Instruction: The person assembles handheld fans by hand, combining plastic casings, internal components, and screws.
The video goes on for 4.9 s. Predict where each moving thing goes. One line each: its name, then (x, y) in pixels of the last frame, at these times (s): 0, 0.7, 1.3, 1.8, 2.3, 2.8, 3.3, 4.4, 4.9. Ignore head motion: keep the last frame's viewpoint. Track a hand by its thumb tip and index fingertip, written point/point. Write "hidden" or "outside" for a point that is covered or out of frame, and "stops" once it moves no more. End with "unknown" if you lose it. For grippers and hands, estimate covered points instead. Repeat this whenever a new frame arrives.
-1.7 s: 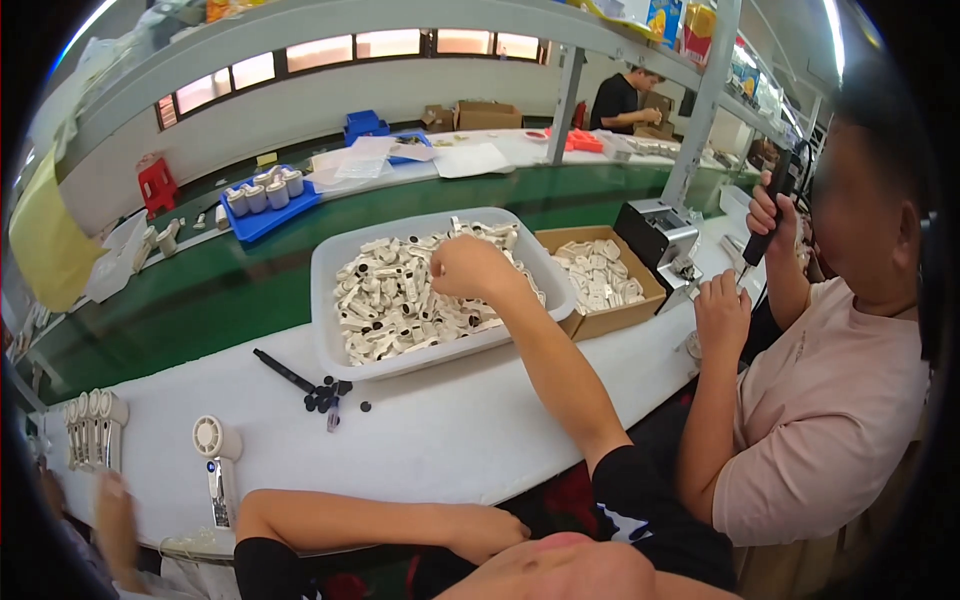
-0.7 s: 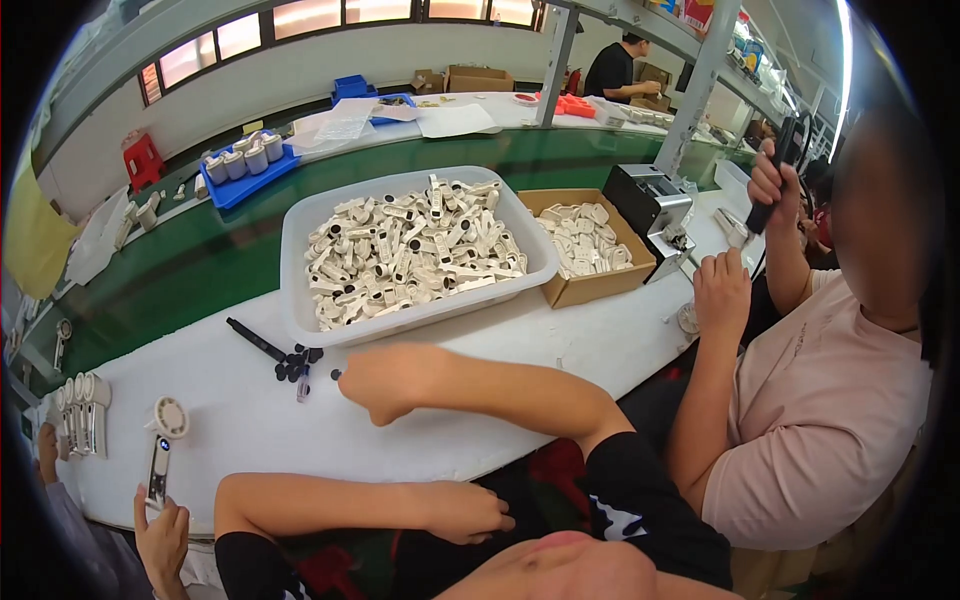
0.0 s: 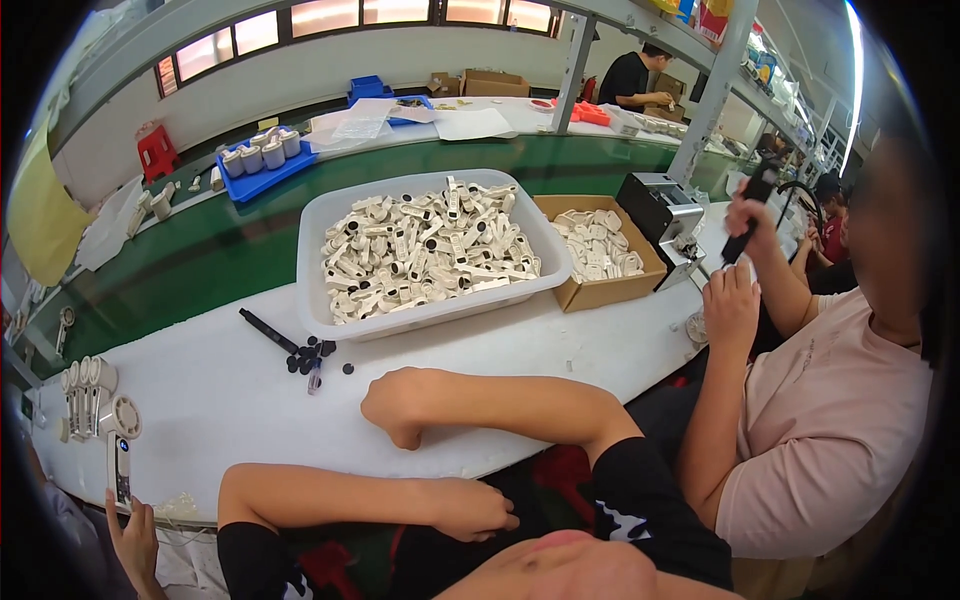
white handheld fan: hidden hidden hidden (690, 339) (615, 351) (529, 391) (409, 443) (425, 425) (422, 429)
small white cover with black button: hidden hidden hidden hidden (507, 559) (594, 498) (532, 414) (437, 442) (443, 439)
left hand: (487, 537)/(500, 525) (480, 536)/(497, 525) (480, 535)/(497, 523) outside/(503, 593) (552, 333)/(597, 313) (483, 382)/(517, 338) (396, 443)/(364, 376) unknown
right hand: (424, 428)/(415, 427) (417, 424)/(410, 423) (415, 424)/(408, 422) (385, 463)/(367, 451) (505, 558)/(499, 541) (606, 507)/(621, 485) (527, 420)/(535, 407) (438, 453)/(438, 436) (453, 460)/(464, 442)

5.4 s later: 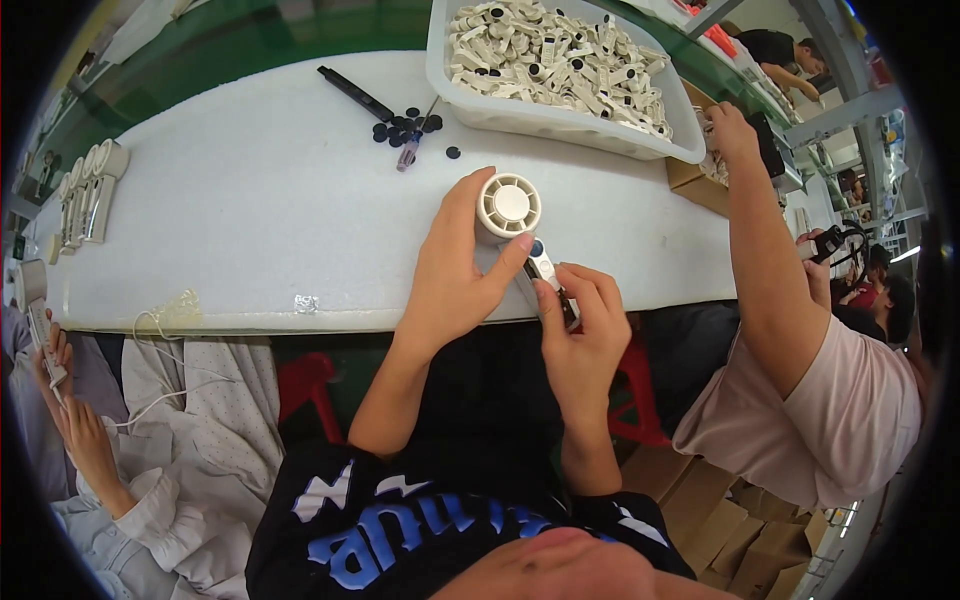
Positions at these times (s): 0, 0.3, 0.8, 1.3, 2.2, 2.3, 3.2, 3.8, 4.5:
white handheld fan: (525, 240) (527, 247) (515, 251) (512, 248) (513, 249) (512, 253) (509, 228) (493, 225) (519, 239)
small white cover with black button: (542, 262) (543, 280) (511, 282) (515, 278) (511, 281) (515, 285) (518, 241) (496, 225) hidden
left hand: (519, 244)/(488, 176) (523, 266)/(482, 176) (524, 293)/(473, 184) (517, 281)/(463, 186) (514, 290)/(458, 185) (511, 293)/(456, 191) (513, 231)/(437, 156) (512, 218)/(442, 158) (511, 235)/(486, 166)
right hand: (538, 289)/(558, 263) (539, 290)/(571, 257) (508, 301)/(544, 246) (511, 293)/(541, 245) (508, 299)/(535, 246) (510, 300)/(540, 248) (507, 278)/(537, 242) (498, 270)/(527, 235) (510, 278)/(537, 232)

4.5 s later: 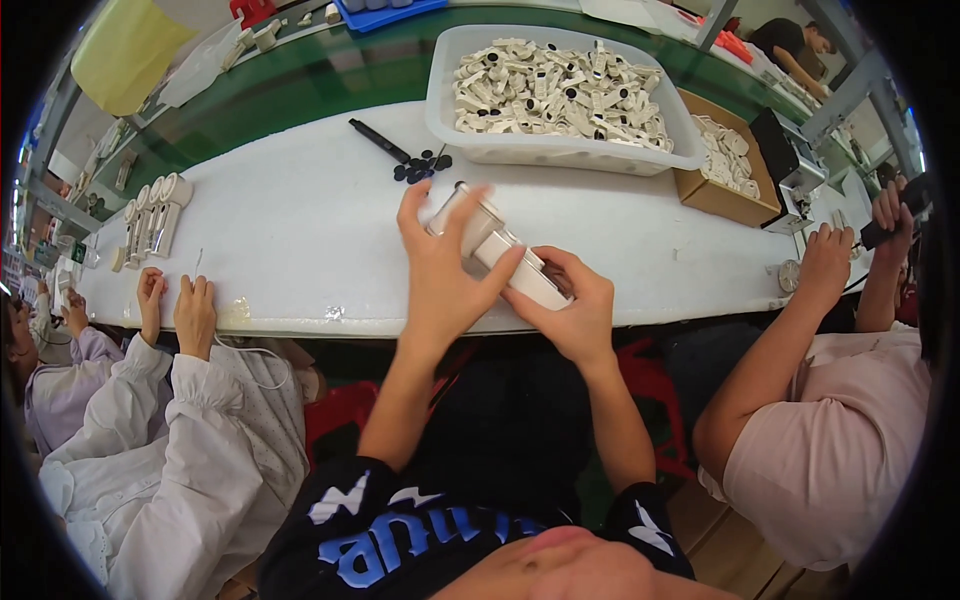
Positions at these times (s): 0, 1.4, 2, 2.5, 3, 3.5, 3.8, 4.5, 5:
white handheld fan: (499, 247) (510, 278) (512, 306) (496, 359) (505, 374) (506, 373) (511, 362) (508, 391) (497, 395)
left hand: (510, 252)/(479, 191) (510, 300)/(525, 253) (508, 328)/(521, 263) (510, 361)/(513, 309) (520, 372)/(524, 325) (519, 371)/(518, 325) (520, 366)/(517, 319) (529, 376)/(534, 335) (488, 412)/(453, 329)
right hand: (515, 293)/(539, 249) (534, 315)/(548, 268) (528, 341)/(553, 301) (563, 347)/(533, 351) (560, 348)/(535, 344) (553, 345)/(535, 342) (551, 343)/(537, 344) (550, 353)/(530, 337) (575, 406)/(568, 388)

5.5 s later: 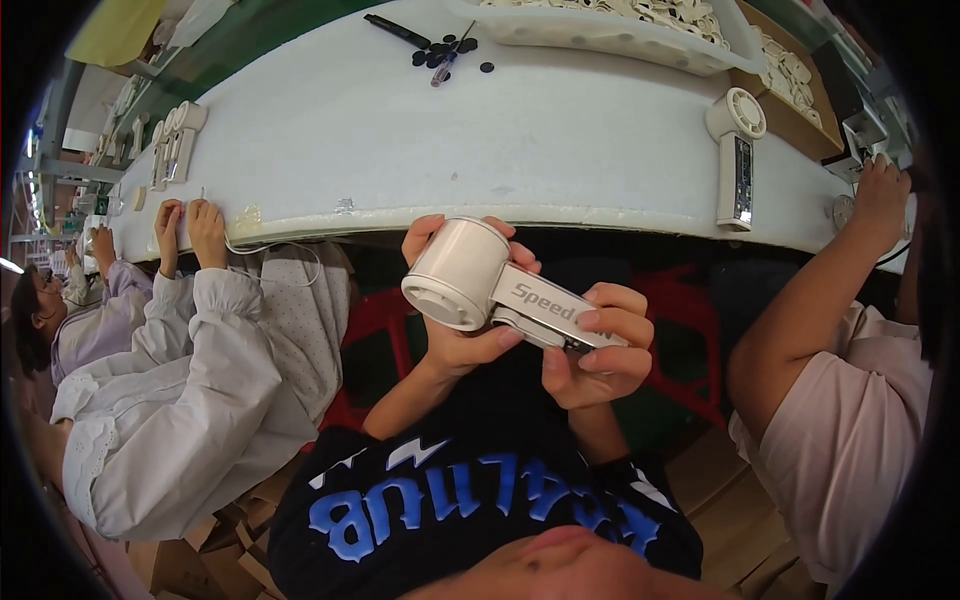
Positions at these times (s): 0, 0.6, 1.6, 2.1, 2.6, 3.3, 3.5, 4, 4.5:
white handheld fan: (502, 292) (410, 249) (162, 157) stops
white handheld fan: (735, 150) (735, 150) (531, 143) (546, 152) (563, 157) (568, 163) stops
small white cover with black button: (526, 325) (427, 267) (251, 164) (251, 164) hidden hidden hidden hidden hidden
small white cover with black button: hidden hidden hidden hidden (657, 168) (565, 156) (563, 155) (565, 153) (574, 160)
left hand: (516, 332)/(433, 203) (414, 274)/(332, 186) (519, 94)/(487, 54) (526, 101)/(514, 77) (525, 116)/(511, 81) (527, 125)/(506, 85) stops
right hand: (535, 349)/(595, 347) (445, 292)/(502, 291) (544, 200)/(566, 163) outside (659, 176)/(668, 162) (570, 179)/(571, 152) (570, 179)/(571, 155) (568, 173)/(565, 151) (583, 187)/(594, 170)

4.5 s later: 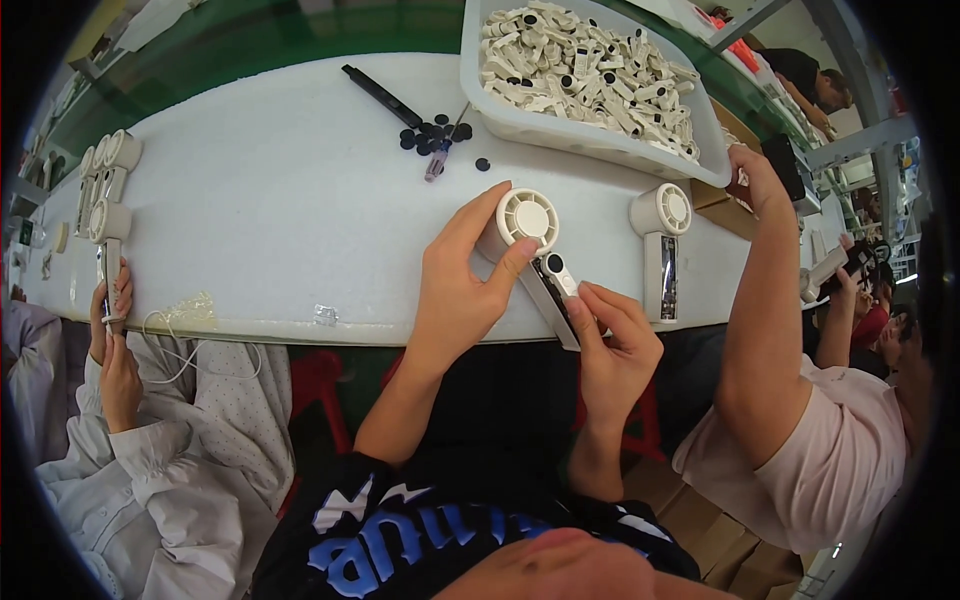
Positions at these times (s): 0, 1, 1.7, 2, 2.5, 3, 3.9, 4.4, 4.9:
white handheld fan: (537, 261) (519, 282) (532, 281) (536, 284) (553, 288) (604, 290) (589, 273) (621, 322) (261, 208)
white handheld fan: (662, 244) (662, 244) (662, 244) (662, 244) (662, 244) (662, 244) (662, 244) (662, 244) (648, 230)
small white cover with black button: (561, 274) (504, 298) (504, 304) (503, 300) (520, 292) (555, 262) hidden hidden hidden
left hand: (528, 243)/(506, 192) (495, 305)/(478, 221) (495, 306)/(474, 226) (494, 305)/(475, 227) (505, 297)/(486, 220) (529, 289)/(559, 245) (521, 286)/(552, 245) (511, 289)/(544, 250) (261, 216)/(236, 164)
right hand: (568, 302)/(580, 286) (522, 314)/(549, 271) (514, 316)/(546, 271) (518, 314)/(550, 270) (533, 303)/(561, 265) (554, 298)/(582, 259) (550, 304)/(574, 274) (544, 309)/(564, 273) (628, 271)/(655, 244)

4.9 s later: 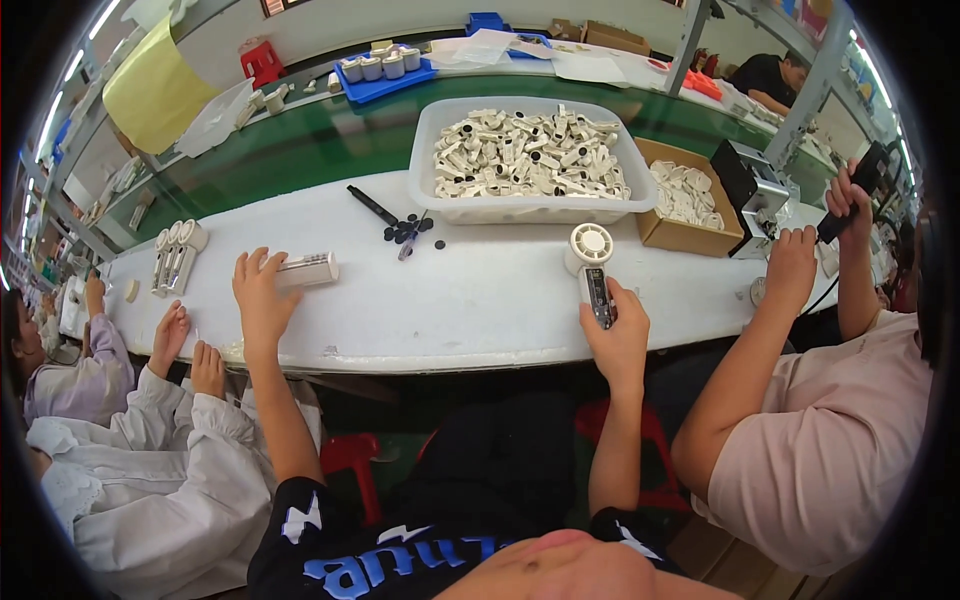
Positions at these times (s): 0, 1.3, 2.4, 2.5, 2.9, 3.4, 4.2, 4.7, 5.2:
white handheld fan: (293, 271) (172, 290) stops
white handheld fan: (593, 271) (488, 308) (485, 305) (486, 305) (486, 303) (487, 304) (487, 300) (463, 318) (464, 321)
small white cover with black button: hidden (556, 274) (504, 319) (503, 322) (501, 320) (503, 315) (503, 316) (474, 341) (472, 341)
left hand: (298, 287)/(281, 250) (466, 280)/(456, 254) (465, 280)/(462, 258) (469, 281)/(465, 258) (474, 283)/(464, 256) (478, 283)/(464, 255) (507, 301)/(468, 253) (469, 343)/(440, 272) (469, 349)/(440, 277)
right hand: (582, 311)/(606, 283) (551, 277)/(563, 265) (502, 333)/(508, 314) (501, 335)/(507, 315) (501, 335)/(505, 315) (510, 334)/(520, 321) (506, 331)/(514, 317) (487, 354)/(506, 313) (485, 356)/(500, 316)

